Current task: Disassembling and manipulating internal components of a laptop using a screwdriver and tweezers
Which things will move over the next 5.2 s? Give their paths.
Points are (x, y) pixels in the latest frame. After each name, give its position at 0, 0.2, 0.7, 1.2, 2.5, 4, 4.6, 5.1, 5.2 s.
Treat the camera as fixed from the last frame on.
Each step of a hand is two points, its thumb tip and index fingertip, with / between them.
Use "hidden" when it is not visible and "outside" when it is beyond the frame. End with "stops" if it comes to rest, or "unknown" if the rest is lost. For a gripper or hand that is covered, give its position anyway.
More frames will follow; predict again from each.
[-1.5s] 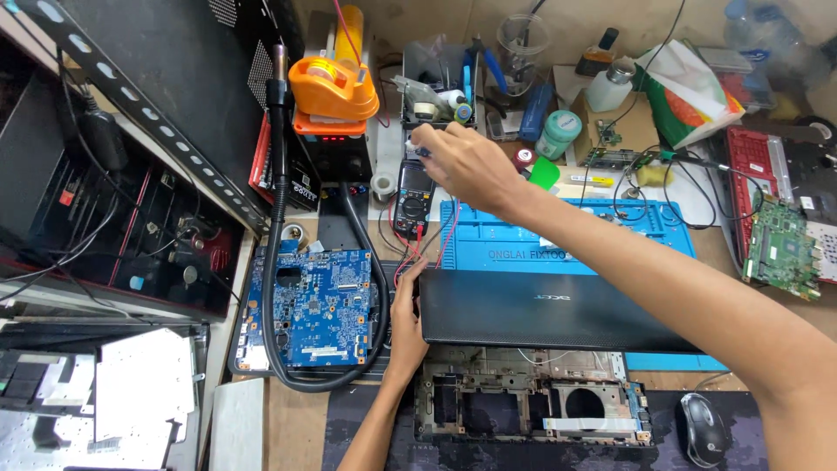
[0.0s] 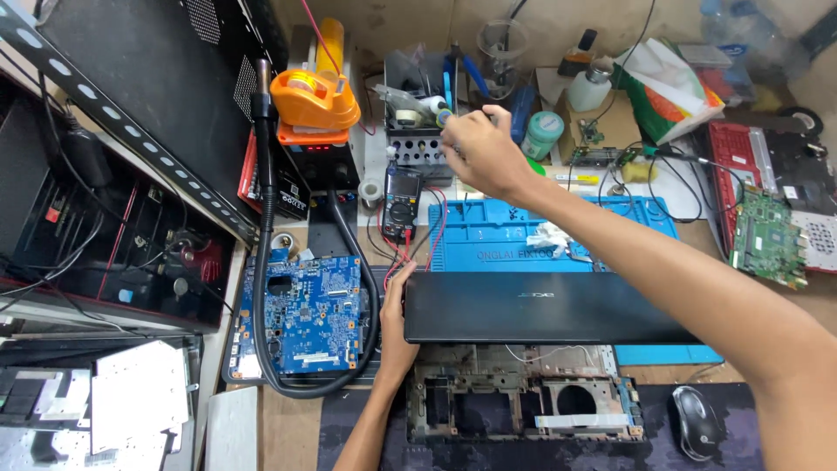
black Acer laptop with open chassis: (530, 344) (532, 346) (540, 348) (530, 341) (515, 302) stops
metal tweezers: (449, 144) (473, 142) hidden hidden (518, 321) (516, 333) stops
left hand: (430, 299)/(412, 261) (427, 297)/(414, 262) (468, 378)/(458, 339) (501, 399)/(484, 353) (497, 396)/(477, 348) (428, 303)/(439, 283) (416, 298)/(417, 296) (425, 302)/(431, 290) (423, 299)/(429, 289)
right hand: (446, 150)/(451, 144) (484, 125)/(495, 129) (600, 350)/(623, 313) (608, 309)/(624, 299) (522, 339)/(518, 334) (499, 337)/(493, 325) stops

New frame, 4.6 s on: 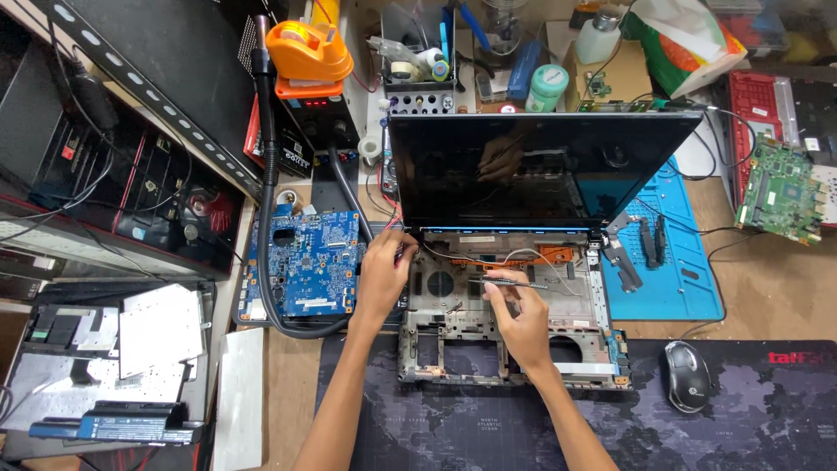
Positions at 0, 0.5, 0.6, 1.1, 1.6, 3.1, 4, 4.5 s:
metal tweezers: (509, 283) (509, 282) (508, 282) (509, 281) (510, 280) (511, 280) (516, 278) (508, 258)
left hand: (415, 247)/(416, 246) (425, 253)/(430, 241) (423, 250)/(429, 240) (414, 244)/(417, 241) (448, 255)/(438, 248) (439, 264)/(436, 247) (402, 253)/(416, 230) (407, 259)/(424, 240)
right hand: (491, 287)/(487, 277) (489, 287)/(486, 274) (490, 286)/(487, 273) (491, 285)/(487, 273) (494, 284)/(490, 272) (495, 283)/(492, 271) (496, 282)/(493, 270) (502, 265)/(486, 269)

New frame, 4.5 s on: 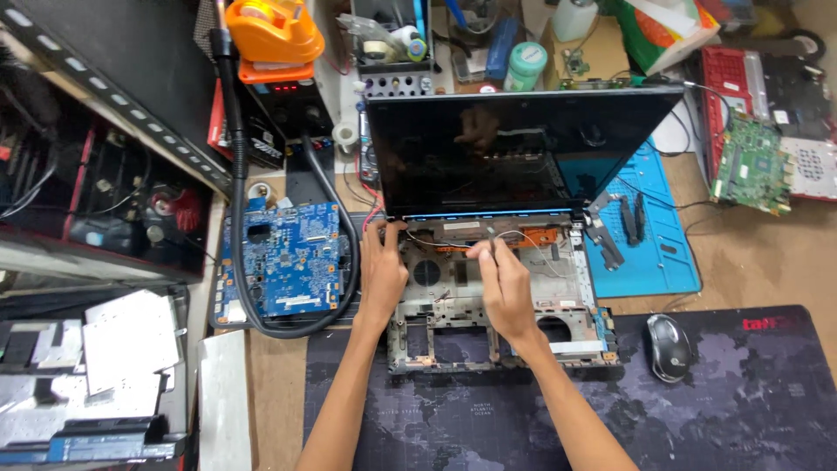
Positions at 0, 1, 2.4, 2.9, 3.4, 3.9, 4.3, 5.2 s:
metal tweezers: (492, 245) (573, 256) (456, 260) (475, 253) (473, 248) (472, 253) (473, 252) (462, 261)
thin white antenna wire: (490, 241) (513, 246) (453, 255) (454, 253) (449, 250) (449, 253) (451, 250) (453, 241)
right hand: (486, 253)/(470, 258) (552, 262)/(552, 255) (452, 280)/(444, 254) (453, 257)/(463, 254) (450, 249)/(462, 247) (452, 253)/(460, 253) (456, 252)/(464, 253) (446, 257)/(451, 258)

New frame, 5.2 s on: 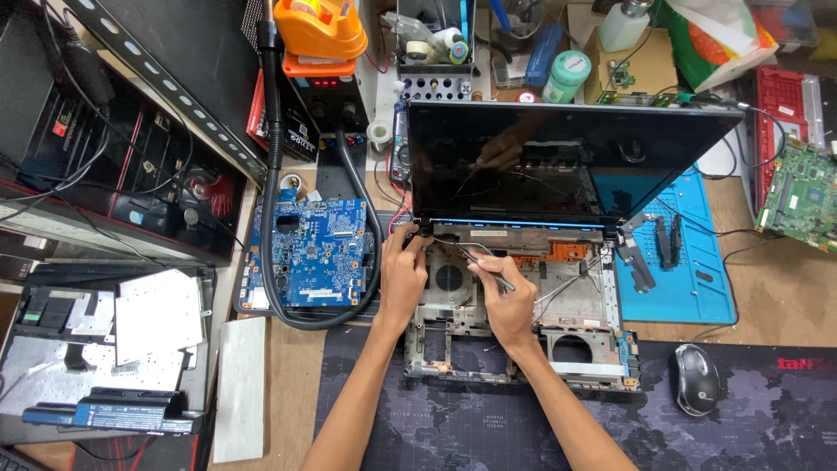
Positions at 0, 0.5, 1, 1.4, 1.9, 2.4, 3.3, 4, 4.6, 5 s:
metal tweezers: (488, 270) (480, 270) (480, 266) (485, 266) (483, 268) (482, 268) (482, 269) (481, 270) (494, 270) (511, 278)
thin white antenna wire: (481, 249) (470, 263) (472, 257) (472, 255) (472, 255) (471, 255) (469, 258) (467, 258) (476, 267) (491, 287)
left hand: (416, 247)/(433, 243) (417, 247)/(432, 245) (428, 257)/(438, 249) (427, 262)/(437, 249) (426, 258)/(439, 252) (430, 260)/(443, 252) (430, 258)/(444, 250) (429, 255)/(442, 254) (437, 259)/(446, 255) (435, 262)/(446, 256)
right hand: (472, 263)/(477, 266) (465, 265)/(468, 267) (467, 264)/(471, 266) (471, 263)/(478, 265) (471, 263)/(475, 266) (469, 263)/(472, 267) (470, 264)/(475, 267) (467, 264)/(473, 267) (477, 264)/(484, 264) (492, 277)/(503, 277)

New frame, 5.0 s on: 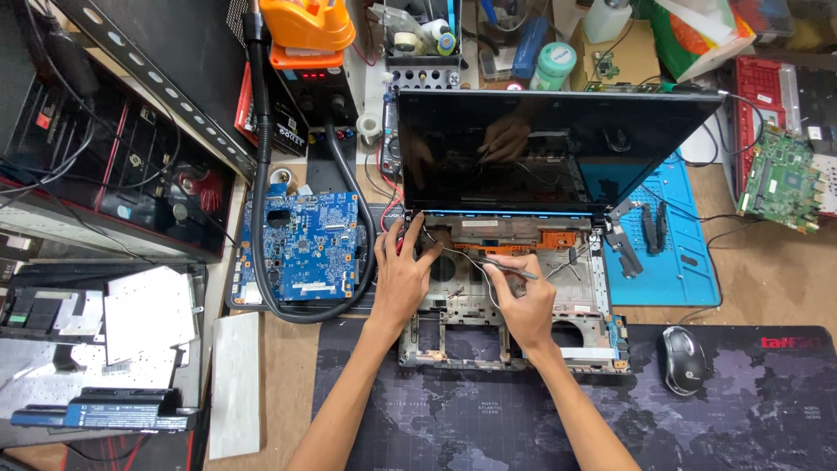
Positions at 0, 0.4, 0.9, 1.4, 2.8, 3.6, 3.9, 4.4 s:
metal tweezers: (504, 267) (502, 267) (505, 269) (502, 271) (518, 261) (560, 260) stops
thin white antenna wire: (484, 276) (484, 276) (483, 286) (475, 289) (472, 297) (470, 295) (454, 295) (444, 285)
left hand: (428, 254)/(439, 247) (428, 253)/(443, 249) (435, 258)/(453, 254) (439, 261)/(455, 257) (444, 279)/(462, 270) (465, 293)/(472, 290) (449, 292)/(456, 289) (443, 280)/(458, 290)
right hand: (485, 266)/(496, 266) (486, 267)/(495, 268) (484, 268)/(493, 269) (484, 270)/(493, 271) (501, 260)/(508, 259) (549, 252)/(561, 255) stops

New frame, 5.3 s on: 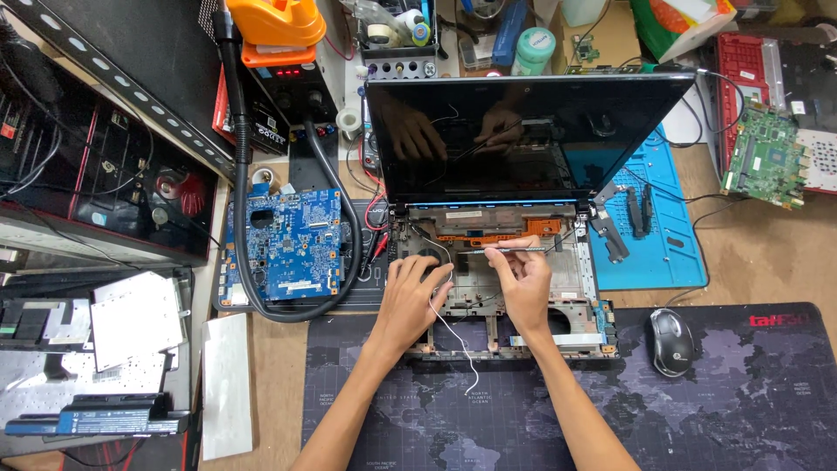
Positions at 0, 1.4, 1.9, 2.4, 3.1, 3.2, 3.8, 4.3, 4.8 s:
metal tweezers: (505, 250) (495, 251) (495, 252) (491, 251) (491, 251) (492, 252) (496, 269) (490, 273) (491, 274)
left hand: (450, 284)/(451, 270) (449, 276)/(444, 274) (447, 278)/(442, 275) (446, 279)/(440, 277) (442, 278)/(445, 277) (444, 279)/(446, 278) (435, 287)/(439, 282) (438, 286)/(435, 287) (444, 281)/(443, 285)
right hand: (489, 250)/(494, 246) (479, 252)/(489, 249) (478, 254)/(488, 251) (474, 250)/(486, 250) (474, 251)/(485, 251) (473, 251)/(485, 251) (480, 272)/(489, 270) stops

